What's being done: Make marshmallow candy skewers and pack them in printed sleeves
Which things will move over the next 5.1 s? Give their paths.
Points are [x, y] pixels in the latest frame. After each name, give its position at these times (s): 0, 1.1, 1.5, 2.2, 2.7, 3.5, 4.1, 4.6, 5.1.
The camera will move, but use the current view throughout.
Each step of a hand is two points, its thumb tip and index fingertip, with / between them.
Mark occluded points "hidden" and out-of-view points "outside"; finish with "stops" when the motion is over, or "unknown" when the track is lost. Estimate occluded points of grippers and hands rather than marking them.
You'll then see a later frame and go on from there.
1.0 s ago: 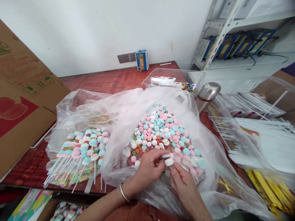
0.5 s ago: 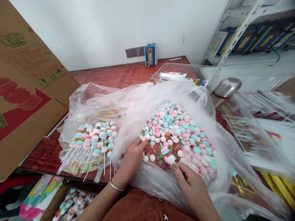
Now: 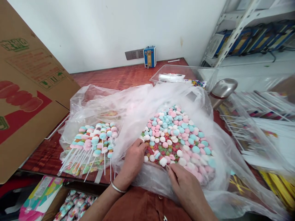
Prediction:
marshmallow skewer on white stick: [163, 161] [163, 165] [169, 163] [163, 163] [164, 162] [165, 162] [167, 160] [166, 158] [177, 147]
blue and pink marshmallow: [157, 155] [157, 158] [164, 156] [158, 156] [159, 156] [160, 156] [163, 153] [163, 151] [174, 140]
orange gummy ring: hidden [154, 154] [161, 152] [155, 153] [156, 152] [158, 152] hidden hidden [173, 137]
left hand: [146, 147]/[149, 146] [148, 150]/[150, 148] [148, 148]/[151, 147] [154, 148]/[153, 147] [146, 151]/[149, 151] [155, 150]/[154, 149] [162, 148]/[163, 146] [160, 140]/[167, 146] unknown
right hand: [169, 167]/[169, 176] [169, 171]/[168, 180] [174, 170]/[174, 181] [169, 170]/[169, 179] [170, 169]/[171, 179] [171, 170]/[171, 179] [172, 168]/[166, 171] [173, 171]/[165, 165] [177, 154]/[171, 150]

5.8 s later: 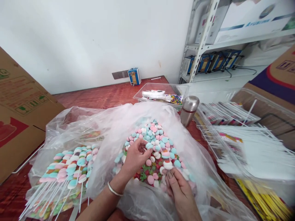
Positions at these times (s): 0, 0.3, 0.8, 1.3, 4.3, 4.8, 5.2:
marshmallow skewer on white stick: [167, 163] [169, 157] [160, 177] [160, 175] [149, 175] [147, 180] [135, 179]
blue and pink marshmallow: [165, 154] [168, 149] [155, 168] [156, 167] [148, 169] [146, 168] [136, 165]
orange gummy ring: [165, 150] [167, 144] [153, 164] [154, 162] hidden hidden hidden
blue and white marshmallow: [149, 146] [158, 163] [147, 153] [149, 156] [144, 156] [143, 157] [135, 155]
left hand: [151, 149]/[149, 145] [160, 166]/[160, 159] [150, 157]/[150, 150] [153, 161]/[153, 152] [135, 157]/[142, 161] [146, 167]/[145, 148] [143, 166]/[137, 145]
right hand: [167, 172]/[162, 174] [161, 167]/[162, 156] [163, 190]/[165, 205] [161, 186]/[163, 197] [153, 189]/[151, 183] unknown

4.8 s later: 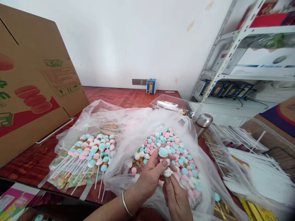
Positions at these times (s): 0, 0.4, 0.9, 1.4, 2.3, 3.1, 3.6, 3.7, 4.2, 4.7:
marshmallow skewer on white stick: [167, 170] [158, 166] [166, 173] [168, 177] [168, 178] [92, 147] [89, 147] stops
blue and pink marshmallow: [165, 161] [158, 156] [163, 165] [165, 168] [167, 170] hidden hidden hidden hidden hidden
blue and white marshmallow: [163, 152] [157, 148] [160, 155] [160, 156] [165, 161] hidden hidden hidden hidden hidden
white skewer stick: hidden hidden hidden hidden hidden [148, 191] [141, 190] [142, 186] [153, 198] [175, 172]
left hand: [166, 160]/[164, 146] [165, 158]/[158, 142] [161, 154]/[163, 149] [163, 155]/[165, 158] [160, 153]/[168, 161] [99, 135]/[95, 135] [140, 205]/[140, 212] [137, 206]/[138, 213] [155, 174]/[159, 187] [168, 166]/[170, 164]

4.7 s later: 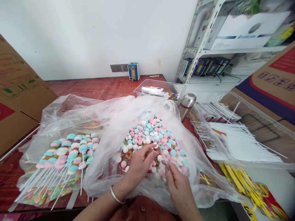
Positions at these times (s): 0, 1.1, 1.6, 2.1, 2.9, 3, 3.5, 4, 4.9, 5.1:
white skewer stick: [164, 157] [173, 160] [173, 161] [174, 160] [163, 152] [162, 153] [161, 152] [162, 153] [162, 162] [156, 164]
white and blue marshmallow: hidden hidden hidden hidden [155, 136] [155, 137] [153, 137] [156, 139] [158, 158] [153, 162]
left hand: [156, 153]/[158, 150] [153, 132]/[156, 129] [152, 129]/[154, 127] [155, 133]/[158, 129] [156, 138]/[154, 133] [156, 138]/[154, 134] [154, 139]/[153, 134] [156, 142]/[156, 137] [139, 164]/[146, 157] [125, 156]/[131, 155]
right hand: [167, 169]/[160, 162] [171, 164]/[168, 169] [171, 163]/[166, 163] [172, 163]/[166, 159] [163, 157]/[158, 163] [163, 157]/[157, 163] [162, 158]/[159, 167] [161, 156]/[158, 165] [159, 164]/[159, 173] [159, 168]/[157, 171]

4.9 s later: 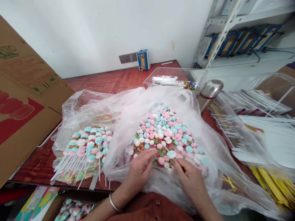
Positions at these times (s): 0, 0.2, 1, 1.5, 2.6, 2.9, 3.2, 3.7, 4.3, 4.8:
white skewer stick: [175, 159] [169, 160] [158, 162] [164, 163] [163, 163] [163, 165] [163, 165] [164, 163] [175, 156] [177, 158]
white and blue marshmallow: [171, 155] [165, 157] [155, 159] [160, 160] [160, 161] [160, 162] [160, 162] [161, 160] [173, 151] [175, 152]
yellow-green gummy ring: hidden hidden hidden hidden [150, 151] [151, 151] [152, 152] [155, 153] [171, 146] [173, 148]
left hand: [151, 159]/[158, 153] [136, 150]/[142, 149] [146, 156]/[146, 154] [145, 155]/[148, 154] [151, 151]/[150, 152] [153, 153]/[151, 152] [153, 154]/[152, 153] [154, 156]/[156, 154] [149, 140]/[152, 137] [147, 136]/[151, 136]
right hand: [173, 160]/[172, 169] [172, 164]/[170, 167] [162, 166]/[161, 171] [166, 167]/[166, 176] [165, 167]/[165, 174] [165, 170]/[165, 175] [165, 170]/[163, 174] [166, 166]/[162, 172] [173, 159]/[169, 161] [176, 160]/[171, 162]

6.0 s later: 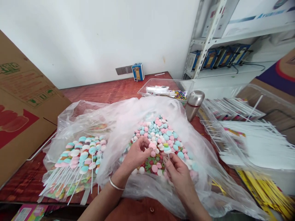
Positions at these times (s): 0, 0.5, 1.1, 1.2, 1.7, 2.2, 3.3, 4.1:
white skewer stick: [169, 156] [168, 161] [163, 169] [163, 169] [162, 166] [159, 166] [168, 170] [160, 187]
white and blue marshmallow: [167, 150] [166, 154] [160, 163] [160, 163] [160, 160] [157, 161] [166, 164] [156, 182]
yellow-green gummy ring: [166, 145] [163, 149] [157, 157] [157, 157] [158, 155] [154, 158] [164, 160] [154, 178]
pink marshmallow: [152, 146] [153, 149] [152, 148] [153, 149] [156, 151] [152, 154] [162, 156] [151, 175]
left hand: [153, 148]/[151, 146] [157, 152]/[154, 149] [154, 152]/[153, 148] [154, 153]/[154, 149] [157, 155]/[158, 152] [151, 145]/[157, 150] [138, 150]/[141, 149] [144, 166]/[144, 163]
right hand: [164, 158]/[161, 157] [166, 163]/[161, 164] [162, 171]/[160, 179] [162, 171]/[159, 179] [160, 167]/[157, 173] [160, 167]/[159, 175] [167, 174]/[165, 179] [162, 190]/[164, 202]

